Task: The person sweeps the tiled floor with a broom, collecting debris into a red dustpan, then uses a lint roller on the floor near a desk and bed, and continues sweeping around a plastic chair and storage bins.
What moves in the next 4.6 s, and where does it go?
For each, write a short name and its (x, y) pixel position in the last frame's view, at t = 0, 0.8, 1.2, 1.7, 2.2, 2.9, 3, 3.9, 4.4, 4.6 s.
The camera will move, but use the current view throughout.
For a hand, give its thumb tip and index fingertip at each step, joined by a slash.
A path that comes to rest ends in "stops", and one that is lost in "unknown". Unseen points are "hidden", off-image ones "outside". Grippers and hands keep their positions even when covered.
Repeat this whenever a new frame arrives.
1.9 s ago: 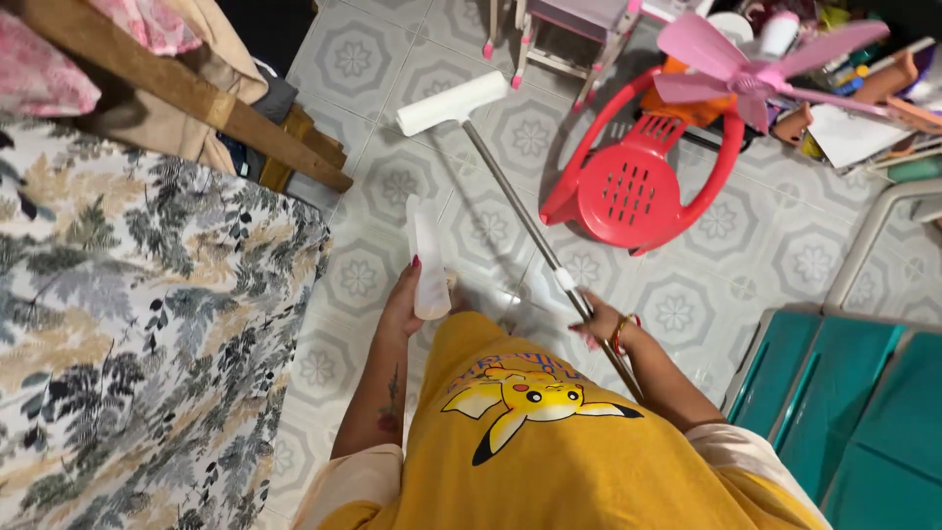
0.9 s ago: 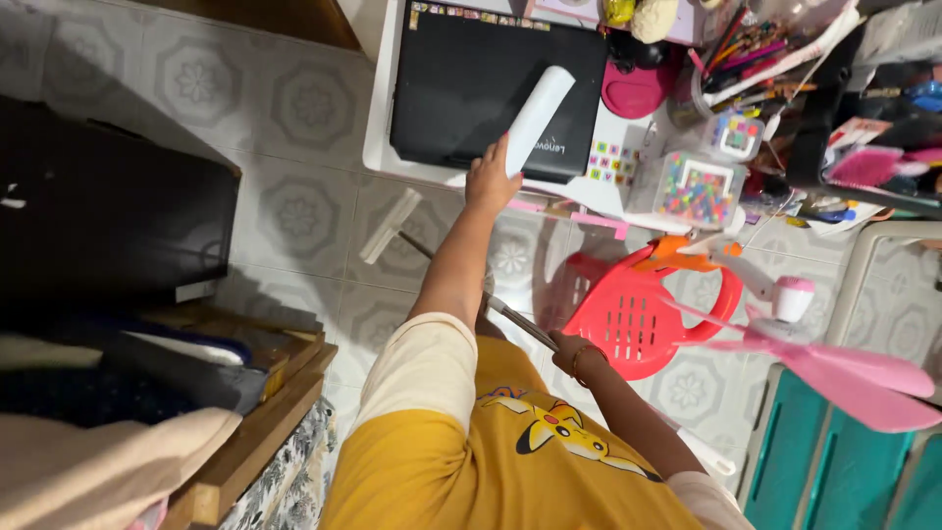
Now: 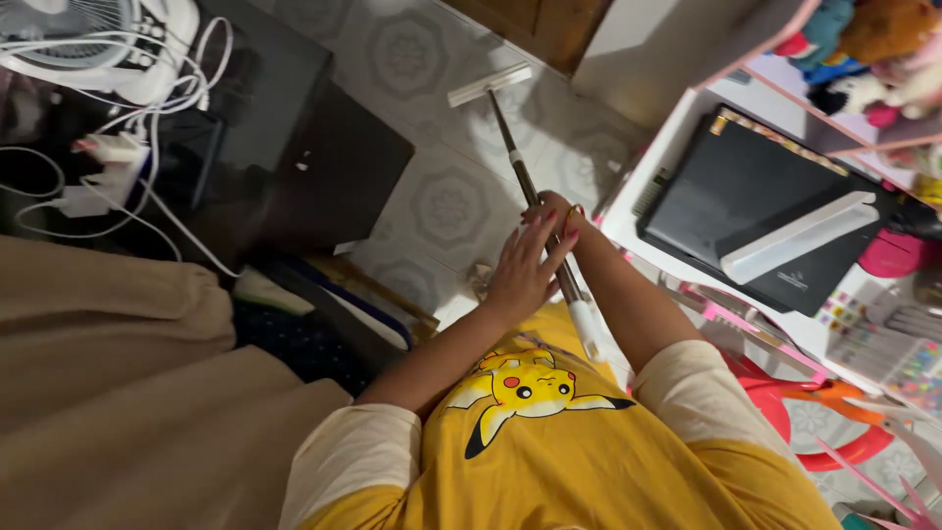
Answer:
long-handled lint roller: (521, 171) (390, 20) outside outside outside outside outside outside outside outside
left hand: (557, 276)/(570, 234) (460, 78)/(460, 58) (311, 28)/(306, 34) (311, 18)/(309, 29) (311, 16)/(309, 29) (314, 17)/(312, 31) (314, 16)/(312, 31) (311, 17)/(309, 32) (304, 20)/(304, 36) (302, 21)/(302, 40)
right hand: (528, 209)/(529, 201) (467, 80)/(469, 63) (426, 44)/(423, 35) outside outside outside outside outside outside (440, 14)/outside

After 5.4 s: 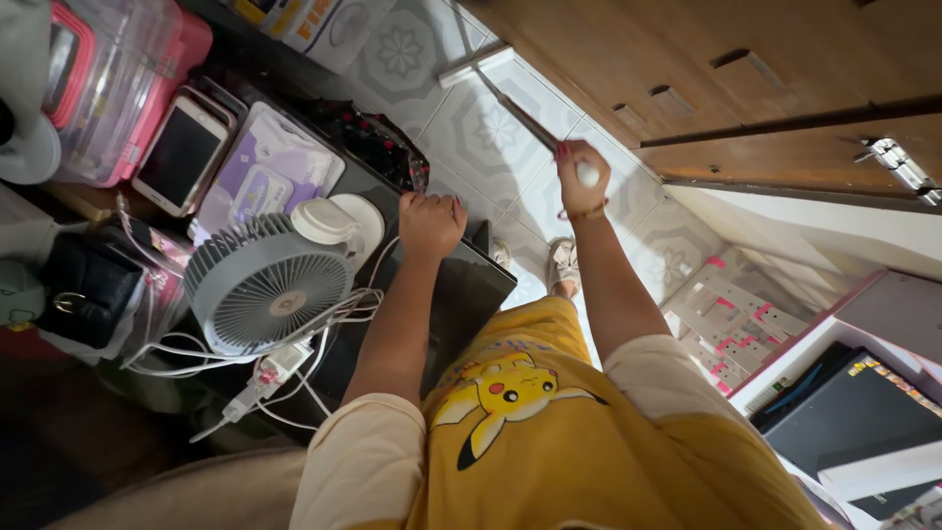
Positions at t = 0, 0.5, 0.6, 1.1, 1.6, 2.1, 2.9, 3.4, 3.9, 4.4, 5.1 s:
long-handled lint roller: (509, 106) (519, 110) (509, 99) (574, 141) (659, 190) (658, 184) (558, 162) (538, 201) (528, 204) (585, 250) (573, 293)
left hand: (455, 201)/(447, 211) (454, 201)/(445, 210) (454, 200)/(445, 208) (510, 247)/(496, 224) (502, 279)/(463, 269) (504, 284)/(464, 261) (504, 286)/(470, 254) (502, 285)/(470, 252) (500, 289)/(470, 253) (489, 288)/(472, 258) (489, 275)/(513, 249)
right hand: (565, 150)/(567, 163) (608, 176)/(607, 177) (591, 153)/(592, 150) (673, 187)/(672, 186) (778, 216)/(773, 220) (768, 200)/(767, 207) (640, 189)/(643, 187) (628, 232)/(622, 230) (604, 229)/(600, 227) (659, 301)/(659, 302) (587, 370)/(589, 365)

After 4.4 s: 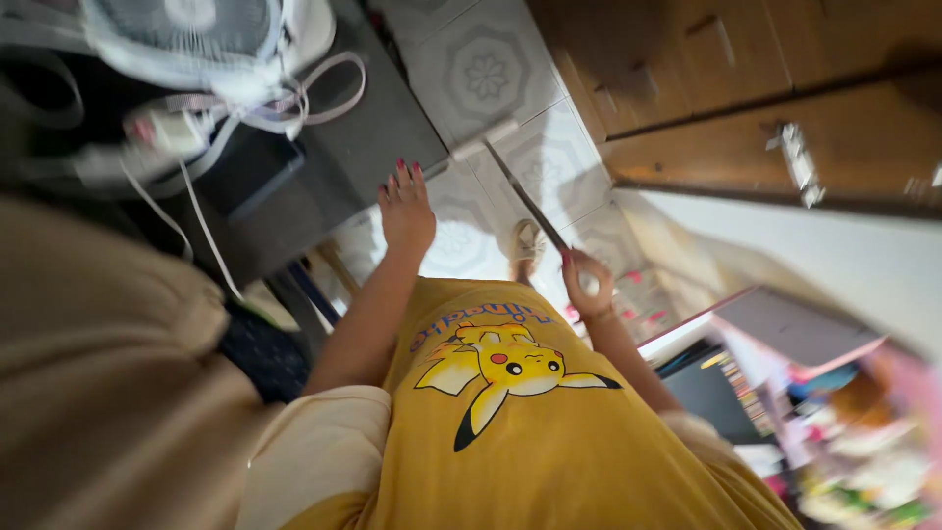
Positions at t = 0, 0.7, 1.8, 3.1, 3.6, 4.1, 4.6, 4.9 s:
long-handled lint roller: (520, 190) (495, 230) (515, 224) (501, 255) (526, 263) (554, 297) (517, 346) (559, 348)
left hand: (419, 203)/(413, 165) (423, 186)/(454, 165) (415, 188)/(440, 166) (410, 179)/(435, 157) (408, 174)/(432, 151) (404, 171)/(426, 143) (416, 238)/(438, 218) (425, 250)/(448, 226)
right hand: (567, 258)/(567, 259) (482, 305)/(486, 303) (478, 286)/(485, 281) (462, 318)/(470, 313) (481, 324)/(487, 319) (508, 358)/(513, 354) (463, 411)/(468, 405) (512, 401)/(517, 396)

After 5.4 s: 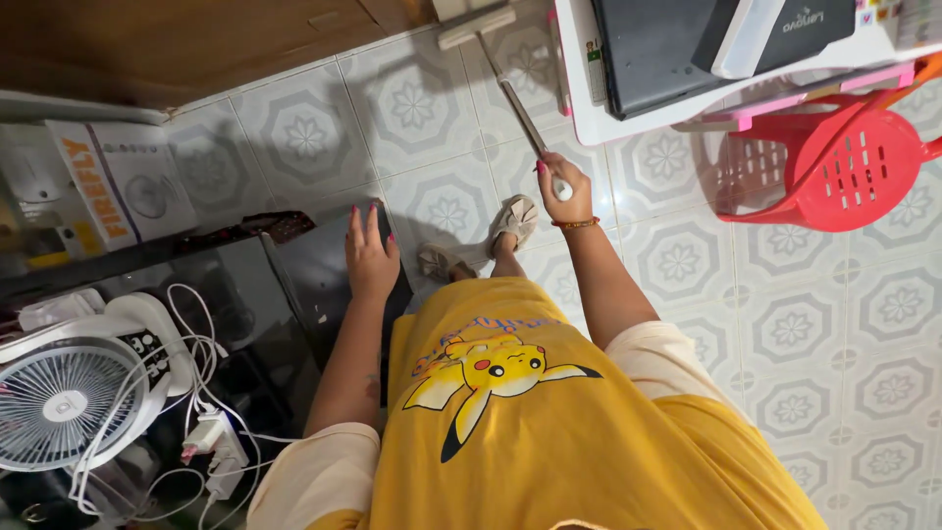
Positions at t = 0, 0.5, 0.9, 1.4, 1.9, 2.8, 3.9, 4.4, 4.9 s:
long-handled lint roller: (509, 91) (534, 100) (568, 203) (558, 159) (535, 195) (582, 281) (628, 229) (630, 237) (631, 214)
left hand: (389, 240)/(370, 210) (392, 238)/(373, 209) (397, 239)/(380, 208) (405, 230)/(392, 196) (379, 219)/(373, 182) (428, 231)/(434, 197) (487, 236)/(497, 206) (547, 144)/(543, 145) (538, 135)/(541, 140)
right hand: (546, 179)/(546, 171) (578, 203)/(580, 190) (619, 295)/(616, 286) (592, 254)/(593, 245) (550, 286)/(549, 284) (576, 356)/(571, 355) (578, 302)/(577, 306) (576, 336)/(576, 338) (546, 300)/(544, 302)

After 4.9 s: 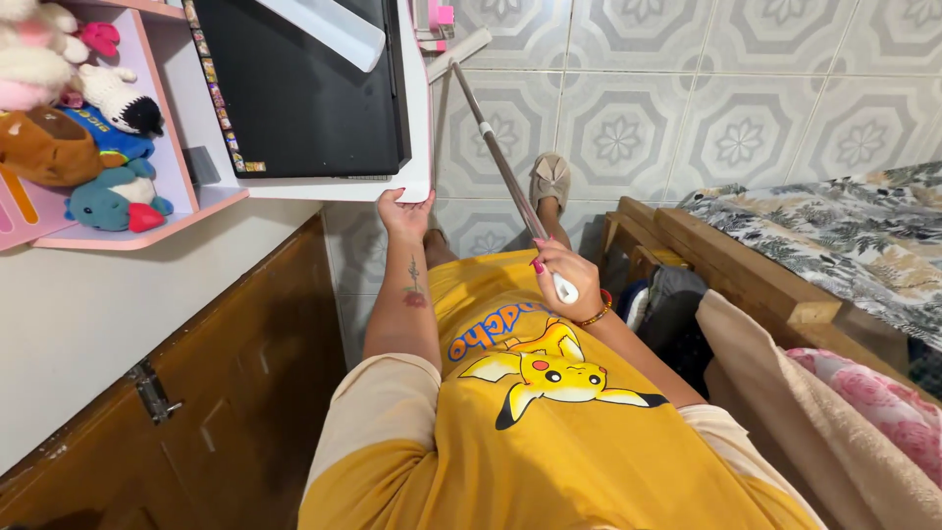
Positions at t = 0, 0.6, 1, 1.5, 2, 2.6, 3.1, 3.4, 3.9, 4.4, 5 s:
long-handled lint roller: (490, 137) (503, 142) (510, 129) (535, 154) (542, 146) (540, 132) (517, 147) (503, 149) (531, 173) (568, 189) (561, 187)
left hand: (397, 182)/(406, 172) (392, 186)/(404, 179) (386, 183)/(402, 177) (382, 177)/(401, 175) (380, 181)/(400, 177) (383, 183)/(401, 179) (385, 185)/(402, 181) (383, 183)/(404, 180) (382, 184)/(404, 182) (400, 195)/(398, 196) (394, 190)/(402, 189)
right hand: (546, 269)/(547, 272) (554, 273)/(557, 274) (582, 259)/(585, 260) (607, 290)/(611, 291) (629, 262)/(632, 263) (623, 256)/(623, 261) (572, 277)/(573, 279) (552, 286)/(556, 287) (595, 305)/(596, 306) (652, 297)/(652, 293) (651, 300)/(649, 293)

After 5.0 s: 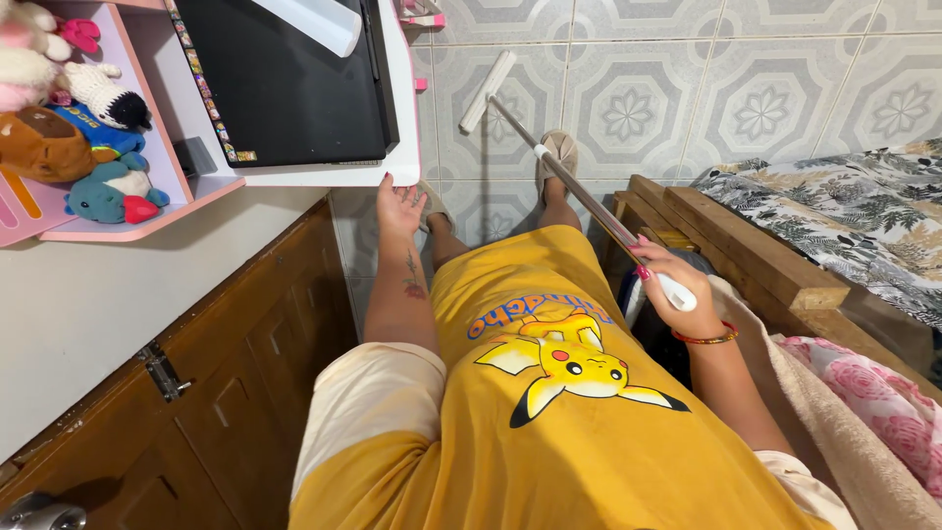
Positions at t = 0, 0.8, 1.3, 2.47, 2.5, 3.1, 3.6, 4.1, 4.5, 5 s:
long-handled lint roller: (548, 158) (535, 153) (531, 150) (517, 72) (518, 43) (489, 174) (422, 301) (450, 256) (428, 301) (398, 352)
left hand: (385, 166)/(396, 166) (378, 166)/(398, 168) (374, 180)/(381, 181) (384, 148)/(385, 129) (387, 151)/(388, 132) (368, 144)/(380, 129) (382, 203)/(398, 193) (333, 207)/(347, 196) (303, 196)/(318, 183) (336, 235)/(352, 224)
right hand: (641, 274)/(638, 267) (622, 272)/(620, 263) (625, 265)/(624, 260) (541, 204)/(543, 201) (540, 184)/(542, 181) (506, 254)/(504, 260) (393, 385)/(393, 384) (398, 321)/(400, 318) (382, 355)/(388, 351) (348, 402)/(356, 401)

